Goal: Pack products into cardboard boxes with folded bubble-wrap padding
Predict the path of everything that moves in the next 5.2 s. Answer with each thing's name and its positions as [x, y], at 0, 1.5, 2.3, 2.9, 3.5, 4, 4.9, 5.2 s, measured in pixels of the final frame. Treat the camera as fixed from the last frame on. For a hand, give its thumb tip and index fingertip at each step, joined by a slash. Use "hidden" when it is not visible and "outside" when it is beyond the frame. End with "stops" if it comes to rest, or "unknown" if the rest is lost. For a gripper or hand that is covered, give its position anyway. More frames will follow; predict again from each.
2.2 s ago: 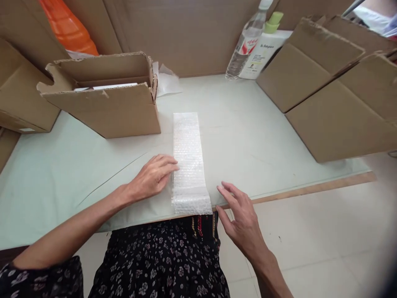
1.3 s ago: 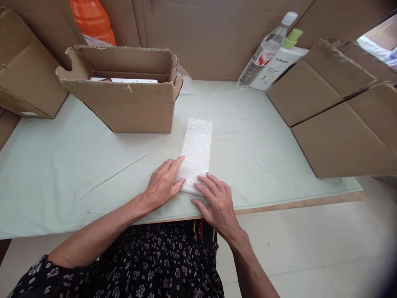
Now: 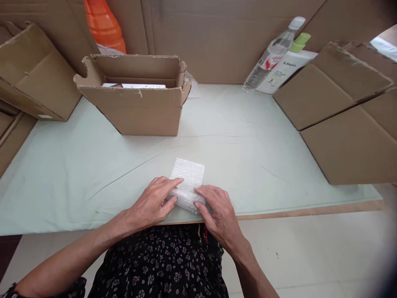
bubble wrap sheet: [187, 185] [220, 142] outside stops
cardboard box with white carton: [136, 98] [136, 98] [136, 98] [170, 105] outside outside [14, 134] [14, 134]
left hand: [174, 194]/[184, 180] [129, 130]/[105, 90] [99, 109]/[72, 72] [135, 139]/[127, 116] [39, 182]/outside [53, 175]/[20, 169] [130, 176]/[125, 164] [163, 178]/[168, 168]
right hand: [197, 201]/[193, 190] [218, 145]/[223, 134] [186, 69]/[190, 71] [195, 121]/[202, 125] [68, 142]/[64, 117] [64, 155]/[57, 133] [152, 165]/[148, 155] unknown

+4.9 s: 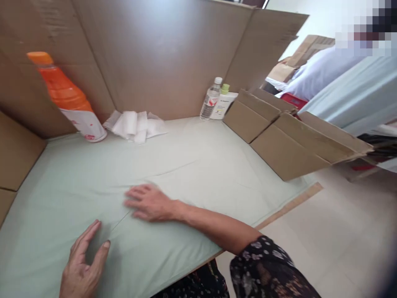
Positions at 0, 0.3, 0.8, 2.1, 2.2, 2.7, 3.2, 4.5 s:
cardboard box with white and maroon snack bag: [301, 149] [293, 153] [278, 161] [97, 151] [99, 150] [101, 150] [98, 154] [100, 150]
bubble wrap sheet: hidden hidden hidden hidden [144, 117] [157, 131] [165, 171] [186, 187]
left hand: [108, 238]/[101, 224] [148, 226]/[152, 212] [144, 224]/[141, 209] [95, 187]/[83, 186] [97, 187]/[85, 186] [95, 189]/[83, 183] [84, 191]/[77, 186] [181, 220]/[188, 216]

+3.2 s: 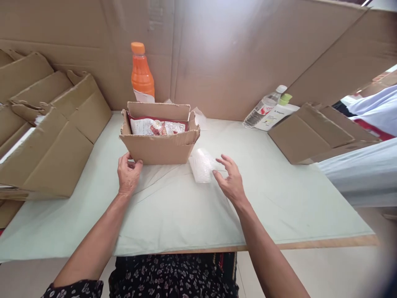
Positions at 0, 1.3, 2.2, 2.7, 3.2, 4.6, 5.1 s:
bubble wrap sheet: [203, 166] [220, 186] [210, 193] [203, 190] [201, 190] [193, 203] [195, 216]
left hand: [140, 161]/[135, 155] [208, 211]/[216, 210] [196, 209]/[200, 194] [189, 219]/[197, 208] [185, 225]/[193, 211] [183, 209]/[185, 196] [187, 214]/[185, 190]
right hand: [214, 172]/[213, 162] [217, 175]/[211, 172] [223, 227]/[221, 212] [214, 217]/[205, 211] [211, 222]/[203, 216] [202, 221]/[199, 209] [199, 223]/[198, 201]

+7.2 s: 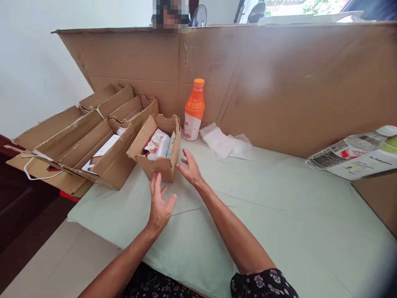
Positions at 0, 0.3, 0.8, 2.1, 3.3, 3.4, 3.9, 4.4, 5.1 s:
cardboard box with white and maroon snack bag: [157, 147] [157, 135] [159, 125] stops
cardboard box with red snack bags: [380, 199] [380, 199] [380, 199] [220, 187] [218, 178] [218, 176] [218, 169] [218, 170] [215, 172]
long bubble wrap sheet: hidden hidden hidden [224, 142] [232, 124] [257, 126] [271, 219] stops
short bubble wrap sheet: hidden hidden hidden hidden hidden hidden hidden [236, 139] [246, 133]
left hand: [172, 193]/[159, 172] [173, 167]/[161, 151] [175, 168]/[168, 160] [184, 205]/[182, 192] [189, 192]/[183, 194] [190, 190]/[185, 188] [193, 187]/[184, 179] [190, 187]/[183, 183] [189, 189]/[181, 186]
right hand: [174, 163]/[182, 146] [174, 174]/[177, 157] [183, 169]/[179, 163] [315, 241]/[307, 224] [249, 121]/[248, 123] [277, 127]/[277, 129] [297, 212]/[292, 215] [234, 142]/[229, 142] [252, 130]/[248, 134]

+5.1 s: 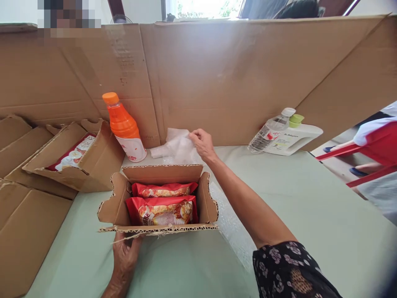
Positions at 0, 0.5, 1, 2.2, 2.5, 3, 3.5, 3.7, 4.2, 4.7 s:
cardboard box with red snack bags: [160, 201] [155, 200] [156, 184] [159, 172] stops
long bubble wrap sheet: [233, 228] [233, 228] [233, 228] [192, 263] [191, 262] [191, 262] [191, 266] [187, 270] [187, 265] [186, 278]
short bubble wrap sheet: [179, 145] [236, 207] [242, 275] [242, 275] [242, 275] [242, 275] [233, 254] [233, 263] [236, 274] outside
left hand: [141, 230]/[132, 228] [140, 229]/[132, 220] [137, 214]/[126, 197] outside/[148, 253] [128, 211]/[115, 190] [141, 209]/[126, 188] outside/[177, 275] outside/[166, 278] outside/[167, 286] outside/[176, 283]
right hand: [190, 135]/[190, 139] [221, 218]/[219, 205] [233, 225]/[221, 203] outside [198, 237]/[195, 210] [209, 204]/[201, 188] [247, 268]/[240, 257] [244, 265]/[237, 254] [210, 221]/[209, 210] [248, 253]/[249, 247]

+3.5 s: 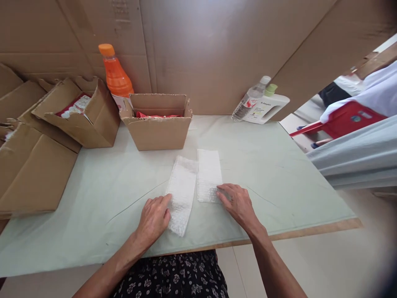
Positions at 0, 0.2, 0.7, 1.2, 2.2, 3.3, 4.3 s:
long bubble wrap sheet: [181, 195] [178, 196] [179, 194] [178, 196] [177, 201] [179, 179] [177, 202]
short bubble wrap sheet: [210, 175] [209, 176] [210, 179] [209, 176] [174, 180] [174, 178] [173, 206]
left hand: [164, 209]/[172, 197] [162, 212]/[164, 198] [164, 218]/[165, 203] [172, 214]/[171, 194] [165, 191]/[165, 178] [167, 195]/[169, 183] [162, 225]/[169, 212]
right hand: [219, 189]/[216, 185] [217, 186]/[214, 183] [197, 165]/[196, 158] [219, 172]/[221, 171] [187, 180]/[184, 172] [183, 206]/[179, 199] [184, 219]/[177, 214]

